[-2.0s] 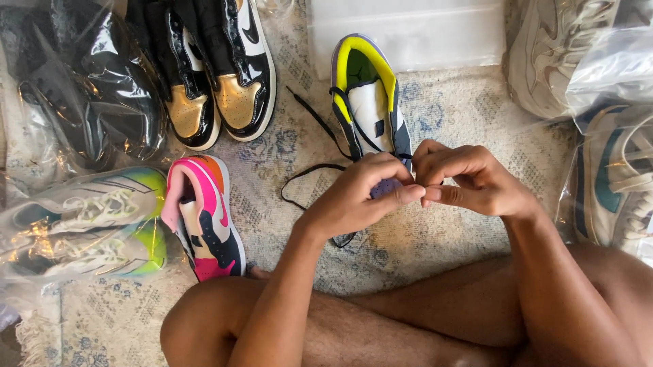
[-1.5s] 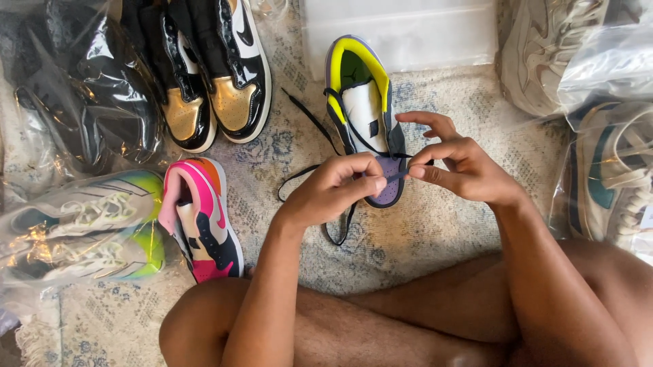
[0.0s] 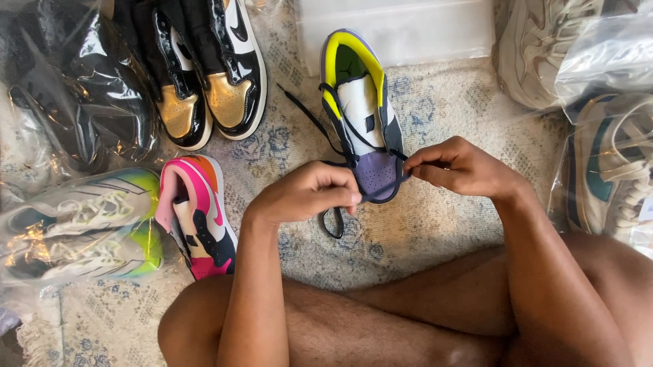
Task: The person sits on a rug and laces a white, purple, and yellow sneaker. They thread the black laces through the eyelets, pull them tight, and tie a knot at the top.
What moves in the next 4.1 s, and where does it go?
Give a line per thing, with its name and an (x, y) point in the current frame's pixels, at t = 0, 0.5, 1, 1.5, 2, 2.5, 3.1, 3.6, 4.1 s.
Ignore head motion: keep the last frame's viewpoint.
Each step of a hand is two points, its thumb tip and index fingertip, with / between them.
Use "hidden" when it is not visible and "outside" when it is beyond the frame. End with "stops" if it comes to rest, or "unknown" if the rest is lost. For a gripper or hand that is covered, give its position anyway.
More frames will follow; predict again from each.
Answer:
black shoelace: (372, 150) (386, 151) (372, 151) (370, 151) (369, 148) (378, 149) (367, 149) (368, 153) (336, 164)
left hand: (357, 196)/(353, 213) (378, 157)/(380, 132) (409, 184)/(402, 173) (407, 189)/(400, 195) (385, 182)/(382, 189) (377, 153)/(380, 141) (352, 140)/(346, 140) (360, 164)/(359, 154) (365, 165)/(354, 170)
right hand: (421, 171)/(406, 180) (427, 161)/(411, 164) (436, 158)/(410, 165) (427, 154)/(402, 158) (415, 155)/(401, 153) (403, 155)/(399, 155) (413, 173)/(396, 161) (379, 159)/(379, 139) (362, 161)/(371, 150)

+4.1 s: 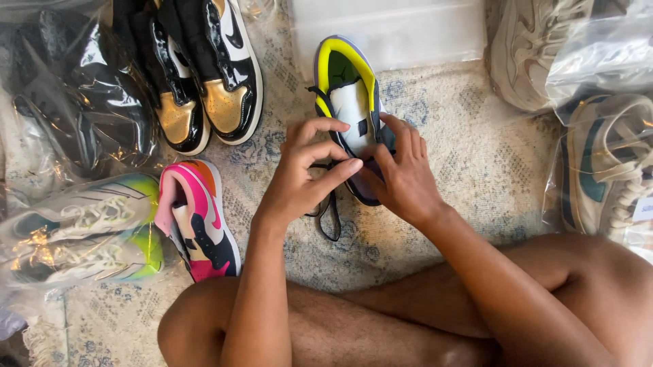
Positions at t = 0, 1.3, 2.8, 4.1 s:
black shoelace: (332, 166) (334, 166) (369, 172) (372, 164)
left hand: (360, 167)/(350, 172) (281, 138)/(266, 99) (354, 148)/(357, 131) (371, 150)/(366, 139)
right hand: (358, 163)/(367, 152) (356, 171)/(369, 173) (395, 152)/(393, 144) (375, 154)/(373, 145)

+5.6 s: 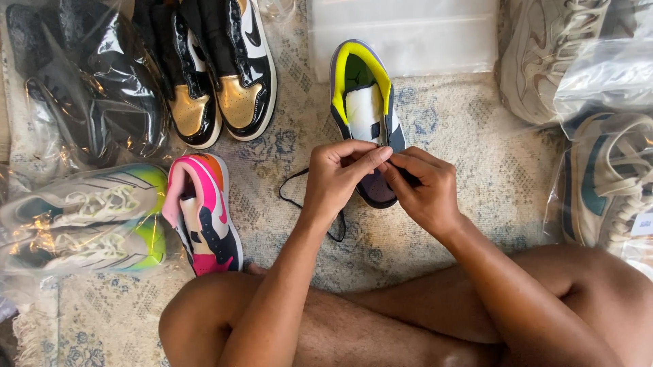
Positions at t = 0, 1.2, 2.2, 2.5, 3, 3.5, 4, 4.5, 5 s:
black shoelace: (385, 163) (376, 162) (397, 156) (398, 161) (389, 157) (368, 149) (349, 152) (348, 157) (365, 156)
left hand: (389, 151)/(388, 150) (382, 150)/(384, 147) (388, 141)/(390, 136) (391, 147)/(396, 140) (381, 140)/(385, 138) (350, 121)/(353, 113) (294, 110)/(297, 103) (290, 126)/(291, 113) (353, 158)/(350, 146)
right hand: (383, 162)/(382, 159) (385, 160)/(381, 154) (392, 152)/(404, 147) (391, 154)/(399, 156) (392, 153)/(392, 155) (383, 165)/(380, 172) (376, 171)/(376, 171) (369, 166)/(370, 167) (377, 164)/(376, 159)

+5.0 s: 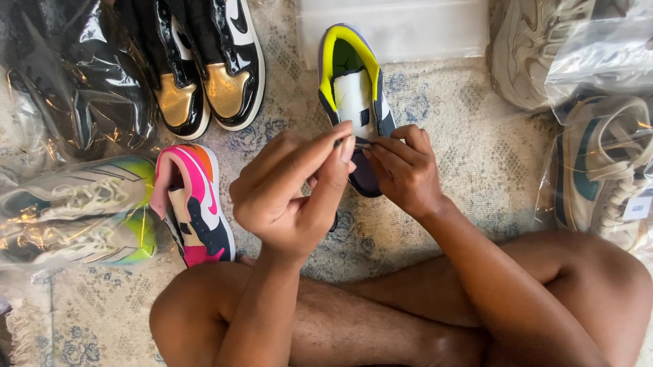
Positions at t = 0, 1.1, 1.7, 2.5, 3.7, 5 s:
black shoelace: (359, 144) (371, 135) (373, 130) (374, 138) (363, 136) (359, 123)
left hand: (346, 144)/(342, 130) (341, 112)/(322, 69) (369, 169)/(326, 129) (366, 168)/(328, 126) (386, 171)/(334, 126) (379, 135)/(358, 156)
right hand: (371, 153)/(370, 147) (370, 148)/(372, 147) (367, 148)/(369, 151) (369, 156)/(364, 159) (375, 109)/(382, 119) (363, 79)/(360, 74)

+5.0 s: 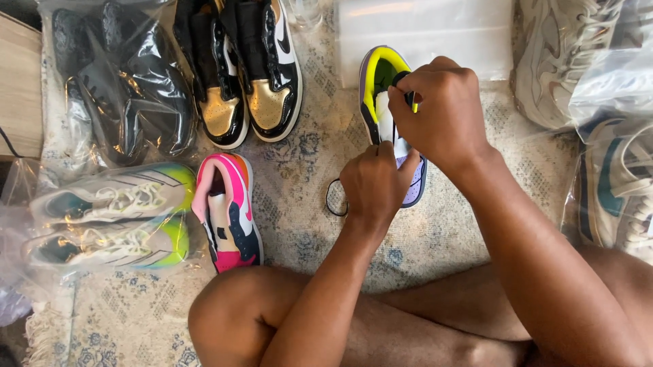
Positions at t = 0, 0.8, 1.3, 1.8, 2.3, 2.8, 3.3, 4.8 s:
black shoelace: (394, 133) (386, 150) (396, 131) (392, 138) (391, 113) (394, 107) (389, 127) (393, 119)
left hand: (409, 146)/(389, 165) (399, 157)/(394, 163) (405, 151)/(392, 159) (406, 143)/(387, 152) (395, 148)/(392, 157) (401, 147)/(390, 160) (405, 145)/(390, 157) (400, 147)/(397, 156)
right hand: (401, 92)/(398, 88) (392, 99)/(388, 104) (397, 72)/(396, 82) (387, 75)/(386, 82) (383, 40)/(381, 45) (386, 15)/(387, 29) (368, 35)/(372, 44) (380, 25)/(381, 34)

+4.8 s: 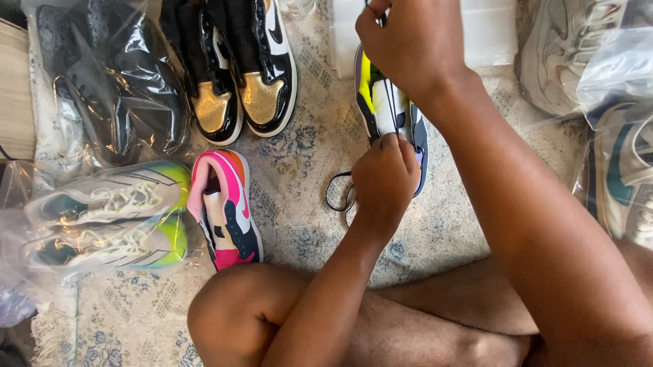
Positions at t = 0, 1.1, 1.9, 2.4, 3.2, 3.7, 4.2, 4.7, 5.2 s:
black shoelace: (392, 110) (395, 119) (397, 125) (400, 128) (406, 125) (405, 125) (403, 125) (404, 123) (409, 119)
left hand: (399, 139)/(397, 148) (412, 137)/(407, 151) (415, 144)/(409, 148) (420, 146)/(416, 145) (419, 138)/(416, 139) (418, 140)/(416, 142) (420, 140)/(418, 147) (426, 138)/(424, 145) (414, 131)/(419, 134)
right hand: (376, 13)/(377, 22) (402, 148)/(414, 133) (408, 143)/(404, 145) (411, 146)/(405, 148) (410, 149)/(406, 148) (410, 149)/(404, 144) (408, 150)/(407, 149) (414, 142)/(419, 144) (418, 138)/(420, 135)

